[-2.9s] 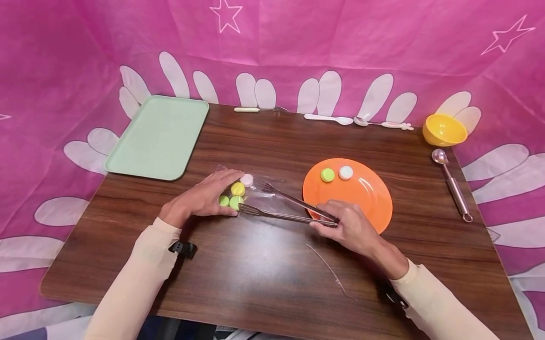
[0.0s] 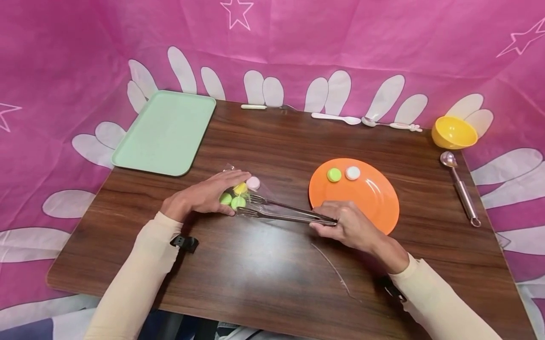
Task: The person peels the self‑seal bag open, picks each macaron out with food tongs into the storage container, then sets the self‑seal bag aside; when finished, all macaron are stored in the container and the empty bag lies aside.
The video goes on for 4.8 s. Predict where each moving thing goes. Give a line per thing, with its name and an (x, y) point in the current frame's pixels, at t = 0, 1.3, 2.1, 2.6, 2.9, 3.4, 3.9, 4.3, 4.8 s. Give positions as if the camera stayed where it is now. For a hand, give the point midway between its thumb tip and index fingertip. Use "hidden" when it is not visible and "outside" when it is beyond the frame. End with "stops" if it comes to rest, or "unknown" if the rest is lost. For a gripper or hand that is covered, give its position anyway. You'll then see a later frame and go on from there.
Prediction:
clear self-seal plastic bag: (255, 196) (251, 198) (252, 199) (250, 198) (251, 194) (249, 193) (245, 190) stops
yellow macaron: (240, 188) (238, 188) (237, 186) (237, 186) (237, 186) (237, 186) (232, 181) stops
green macaron: (226, 198) (224, 196) (224, 195) (224, 196) (222, 199) (222, 196) (218, 194) (215, 197) (215, 199)
left hand: (246, 195) (242, 191) (244, 190) (241, 192) (234, 178) (222, 175) (220, 170) (220, 187) (223, 192)
right hand: (317, 225) (315, 225) (320, 226) (319, 222) (321, 222) (320, 221) (323, 222) (318, 222) (307, 218)

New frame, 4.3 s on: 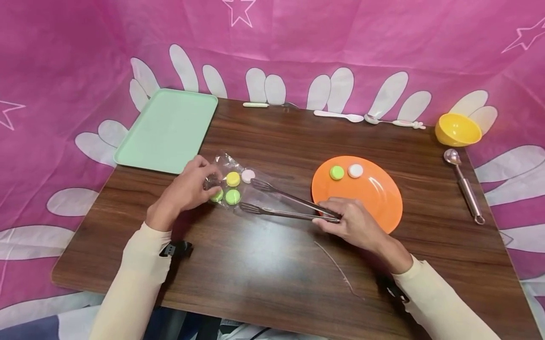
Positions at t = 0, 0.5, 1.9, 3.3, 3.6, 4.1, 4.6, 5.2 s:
metal food tongs: (292, 207) (284, 205) (293, 211) (297, 210) (301, 211) (297, 209) (323, 215) (375, 211)
green macaron: (232, 196) (232, 196) (232, 196) (247, 196) (252, 197) (254, 196) (281, 199) (337, 185)
right hand: (321, 220) (310, 216) (322, 225) (326, 226) (330, 229) (323, 226) (352, 235) (405, 234)

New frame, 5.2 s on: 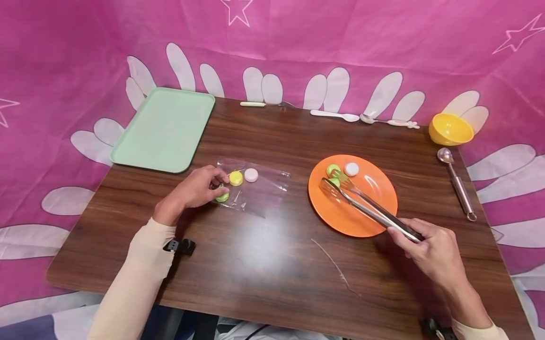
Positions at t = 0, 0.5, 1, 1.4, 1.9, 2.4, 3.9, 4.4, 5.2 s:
metal food tongs: (371, 209) (377, 211) (328, 210) (311, 208) (298, 205) (303, 211) (305, 214) (306, 209) (299, 203)
green macaron: (334, 183) (336, 195) stops
pale pink macaron: (251, 175) (251, 175) (251, 175) (251, 175) (251, 175) (251, 175) (257, 184) stops
yellow macaron: (236, 178) (236, 178) (236, 178) (236, 178) (236, 178) (236, 178) (248, 180) stops
left hand: (230, 189) (233, 185) (233, 185) (233, 185) (234, 184) (235, 184) (274, 174) (248, 162) (241, 176)
right hand: (400, 231) (406, 236) (356, 230) (337, 228) (324, 224) (329, 234) (332, 233) (333, 227) (325, 219)

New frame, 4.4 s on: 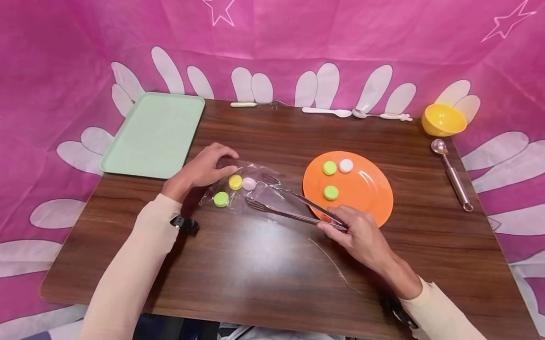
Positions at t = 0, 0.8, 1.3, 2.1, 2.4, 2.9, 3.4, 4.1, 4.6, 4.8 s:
metal food tongs: (300, 209) (293, 203) (293, 200) (315, 216) (316, 221) (313, 229) (308, 230) (308, 232) (319, 245) (324, 244)
clear self-seal plastic bag: (247, 190) (247, 190) (248, 190) (254, 197) (255, 198) (256, 200) stops
pale pink macaron: (249, 183) (249, 183) (250, 182) (268, 192) (264, 202) (257, 211) stops
left hand: (240, 163) (234, 178) (234, 179) (239, 180) stops
right hand: (328, 226) (319, 218) (320, 216) (346, 235) (346, 242) (342, 248) (336, 247) (329, 243) (346, 255) (351, 255)

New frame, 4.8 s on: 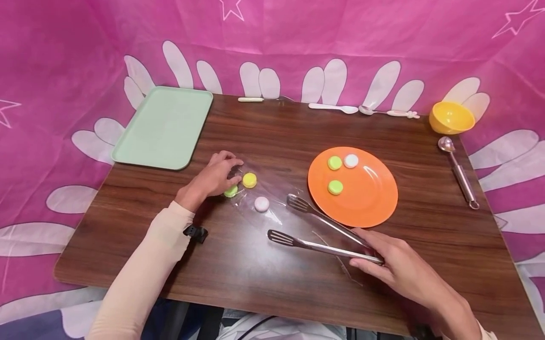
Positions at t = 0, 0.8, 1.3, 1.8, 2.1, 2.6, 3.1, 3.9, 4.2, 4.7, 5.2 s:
metal food tongs: (328, 237) (326, 222) (304, 218) (304, 217) (314, 221) (369, 218) (396, 206) (373, 216) (348, 226) (333, 226) (327, 221)
pale pink macaron: (261, 204) (261, 204) (261, 204) (262, 203) (272, 206) (320, 193) (354, 177) (349, 179) stops
left hand: (246, 171) (245, 171) (245, 171) (245, 170) (245, 170) (251, 185) (250, 189) (252, 178) (247, 178) (245, 182) (244, 186)
right hand: (355, 248) (354, 235) (330, 229) (327, 229) (340, 234) (397, 237) (419, 224) (399, 235) (374, 243) (361, 241) (350, 237)

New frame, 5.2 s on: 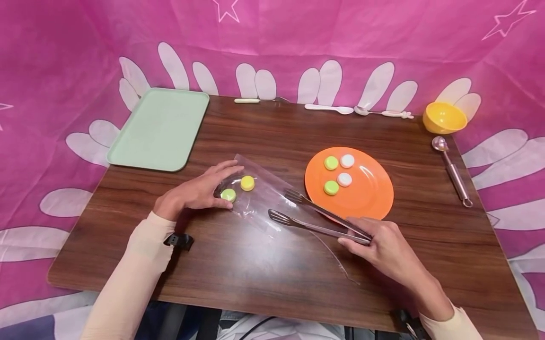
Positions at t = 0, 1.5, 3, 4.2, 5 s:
metal food tongs: (324, 221) (283, 199) (356, 197) (326, 214) (317, 209)
yellow macaron: (247, 182) (247, 182) (320, 172) stops
left hand: (241, 187) (239, 179) (234, 180) stops
right hand: (347, 236) (304, 211) (378, 215) (351, 230) (339, 221)

